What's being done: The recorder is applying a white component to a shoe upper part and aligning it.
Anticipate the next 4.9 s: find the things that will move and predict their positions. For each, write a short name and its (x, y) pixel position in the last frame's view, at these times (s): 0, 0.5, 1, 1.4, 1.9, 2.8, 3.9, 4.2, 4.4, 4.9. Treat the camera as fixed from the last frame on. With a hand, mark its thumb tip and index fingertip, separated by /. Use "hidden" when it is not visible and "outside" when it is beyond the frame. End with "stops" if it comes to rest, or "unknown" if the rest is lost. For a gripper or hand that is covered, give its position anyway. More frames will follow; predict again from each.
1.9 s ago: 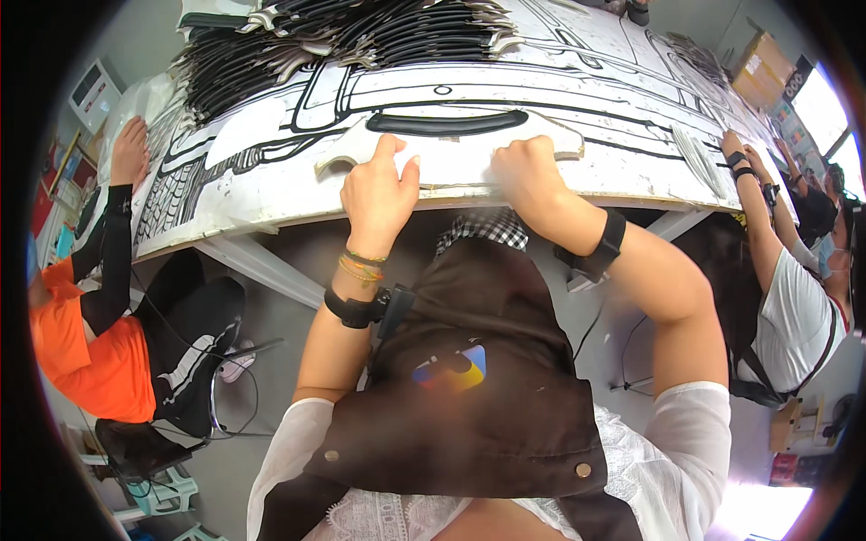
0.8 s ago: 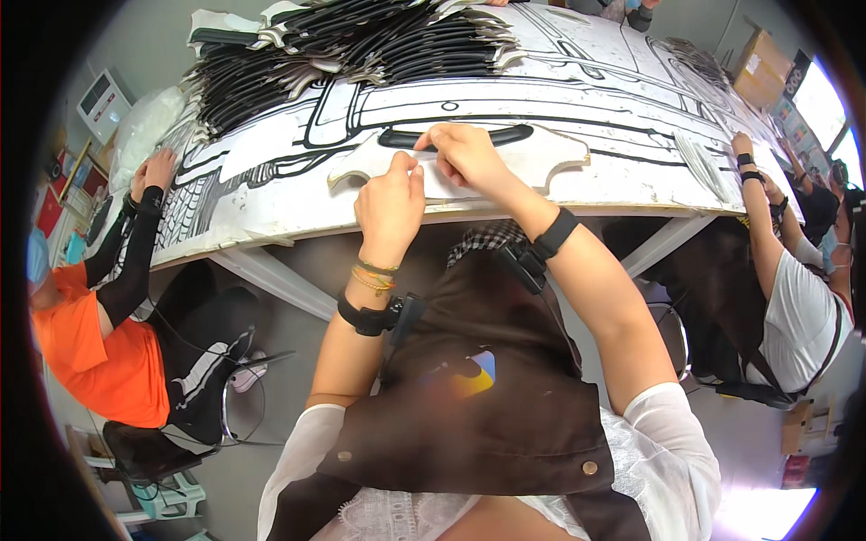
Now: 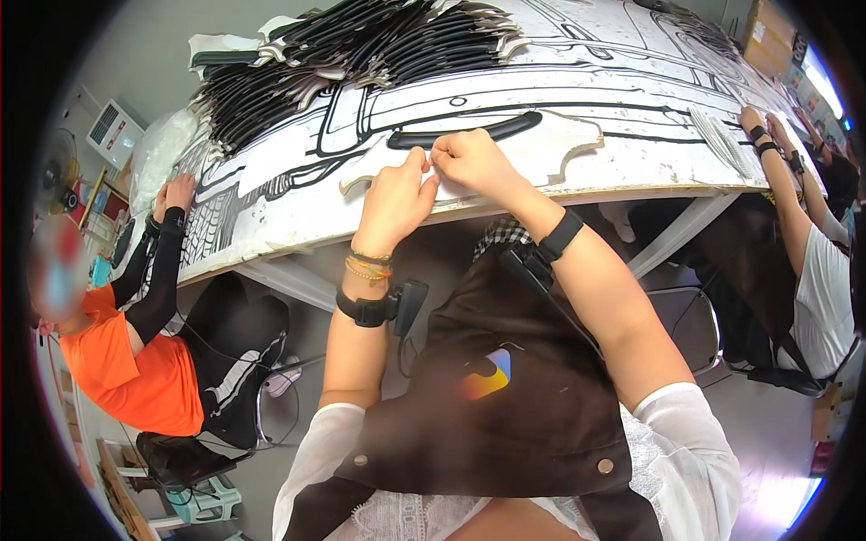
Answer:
beige shoe upper with black padded collar: (480, 149) (473, 153) (464, 159) (463, 164) (461, 169) (456, 172) (450, 210) (479, 251) (482, 293) (551, 194)
white half-moon component: (453, 185) (436, 184) (441, 193) (443, 200) (446, 204) (459, 194) (456, 236) (478, 266) hidden hidden
left hand: (435, 175)/(422, 170) (378, 175)/(385, 177) (408, 205)/(408, 212) (408, 204)/(426, 232) (404, 202)/(425, 230) (438, 210)/(453, 230) (420, 245)/(434, 242) (385, 281)/(422, 277) (382, 370)/(369, 300) (480, 293)/(458, 252)
right hand: (438, 158)/(435, 162) (421, 168)/(437, 164) (418, 177)/(438, 167) (426, 193)/(436, 172) (427, 196)/(437, 173) (490, 184)/(484, 160) (511, 248)/(493, 229) (537, 254)/(525, 249) (537, 236)/(529, 234) (478, 258)/(470, 236)

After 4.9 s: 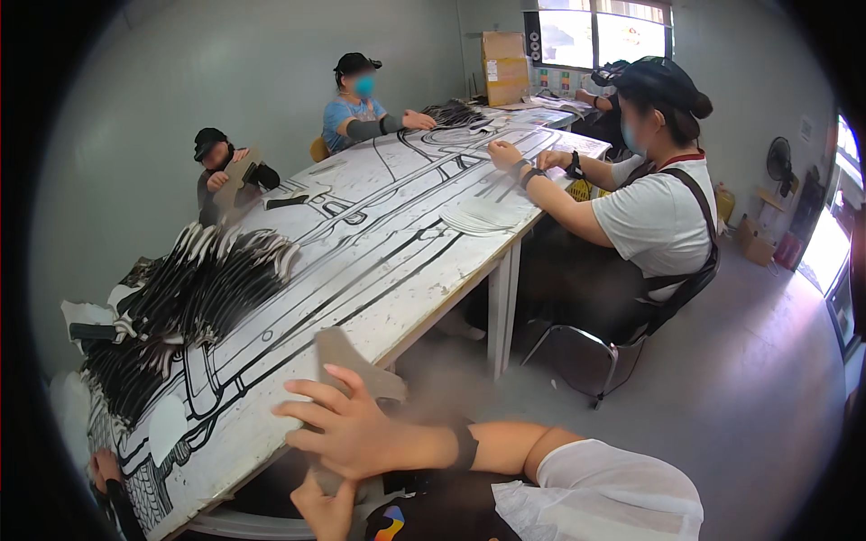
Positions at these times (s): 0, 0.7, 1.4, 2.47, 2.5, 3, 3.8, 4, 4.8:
beige shoe upper with black padded collar: (352, 379) (286, 385) (318, 433) (319, 435) (319, 436) (337, 449) (366, 484) stops
left hand: (355, 471)/(324, 451) (376, 504)/(359, 481) (388, 502)/(385, 501) (374, 486)/(375, 488) (375, 485)/(375, 486) (341, 473)/(314, 456) (338, 483)/(337, 475) (344, 476)/(336, 467) (347, 482)/(330, 467)
right hand: (326, 453)/(309, 442) (322, 487)/(282, 436) (348, 494)/(334, 467) (359, 472)/(329, 449) (361, 470)/(332, 450) (369, 475)/(344, 455) (362, 481)/(343, 464) (373, 460)/(353, 451) (378, 473)/(356, 453)

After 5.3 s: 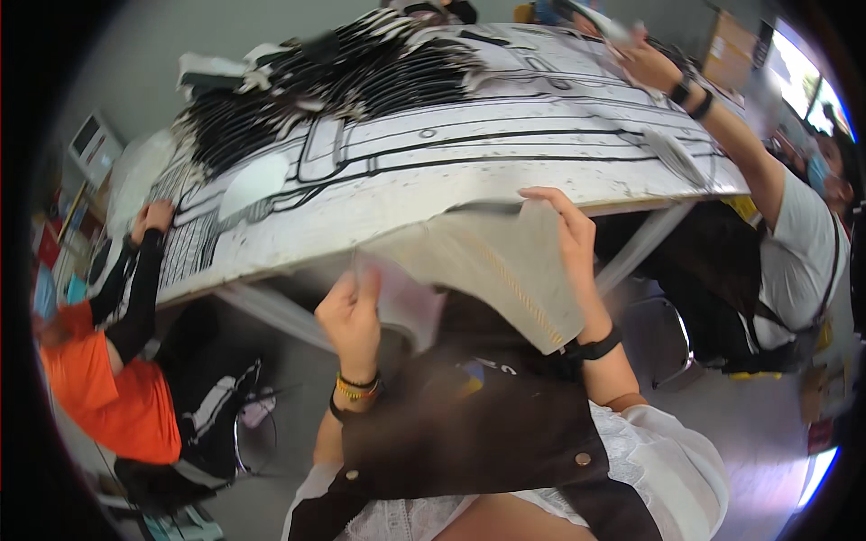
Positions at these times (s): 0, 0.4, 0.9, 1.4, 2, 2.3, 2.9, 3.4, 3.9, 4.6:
beige shoe upper with black padded collar: (480, 264) (434, 207) (427, 233) (445, 248) (449, 241) (466, 245) (464, 254) (462, 239) (418, 241) (427, 247)
white half-moon component: hidden (414, 244) (438, 271) (461, 283) (457, 280) (466, 284) (466, 292) (465, 274) (426, 272) (430, 279)
left hand: (368, 274)/(373, 278) (418, 265)/(419, 249) (422, 270)/(436, 289) (440, 278)/(450, 280) (414, 285)/(419, 287) (390, 293)/(401, 293) (410, 303)/(405, 294) (431, 286)/(436, 304) (392, 282)/(398, 279) (429, 287)/(431, 295)
right hand: (542, 205)/(523, 198) (491, 236)/(484, 218) (569, 233)/(541, 230) (455, 294)/(455, 319) (445, 298)/(457, 324) (452, 296)/(456, 317) (460, 287)/(456, 311) (466, 275)/(451, 282) (492, 264)/(469, 273) (463, 290)/(459, 289)

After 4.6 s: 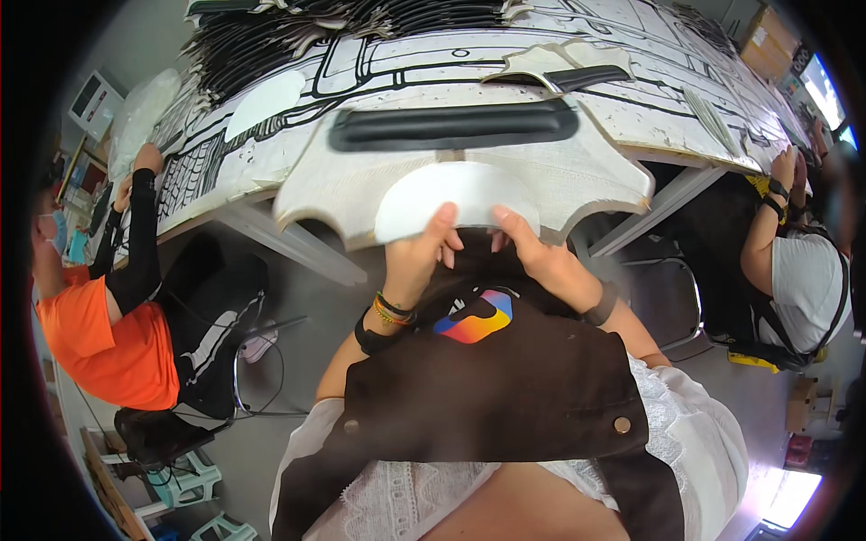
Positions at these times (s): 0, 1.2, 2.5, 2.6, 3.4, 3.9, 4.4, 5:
beige shoe upper with black padded collar: (457, 162) (544, 175) outside outside hidden hidden hidden hidden
white half-moon component: (457, 197) (563, 217) hidden hidden hidden hidden hidden hidden
beige shoe upper with black padded collar: (566, 66) (566, 66) (566, 66) (566, 66) (566, 66) (573, 52) (463, 56) (468, 101)
left hand: (456, 206)/(457, 216) (324, 191)/(349, 170) outside outside (439, 69)/(445, 68) (478, 165)/(484, 137) (469, 172)/(477, 144) (473, 164)/(480, 140)
right hand: (496, 212)/(489, 211) (594, 196)/(584, 173) (583, 109)/(582, 127) (579, 113)/(584, 125) (580, 107)/(581, 111) (564, 77)/(561, 62) (585, 62)/(577, 74) (560, 77)/(541, 71)

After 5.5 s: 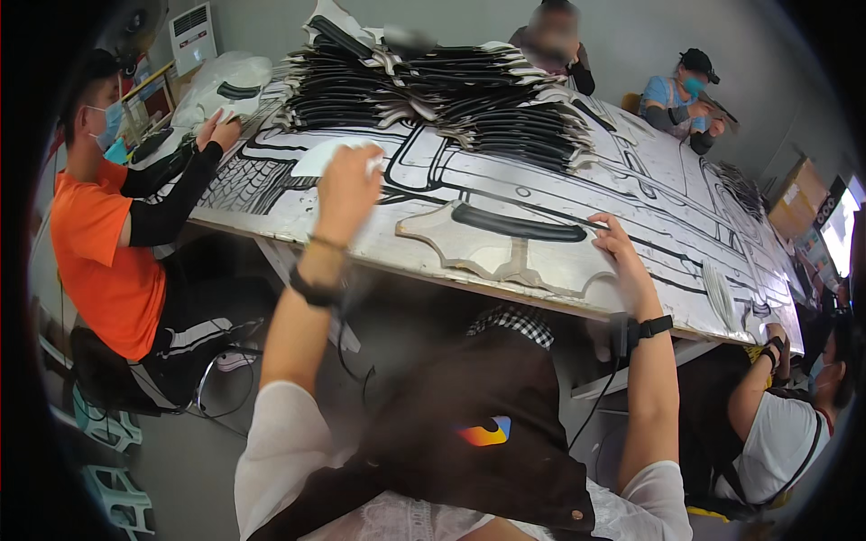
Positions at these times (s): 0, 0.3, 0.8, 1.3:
left hand: (374, 171)/(372, 156) (340, 177)/(320, 149) (340, 172)/(320, 148) (318, 168)/(308, 149)

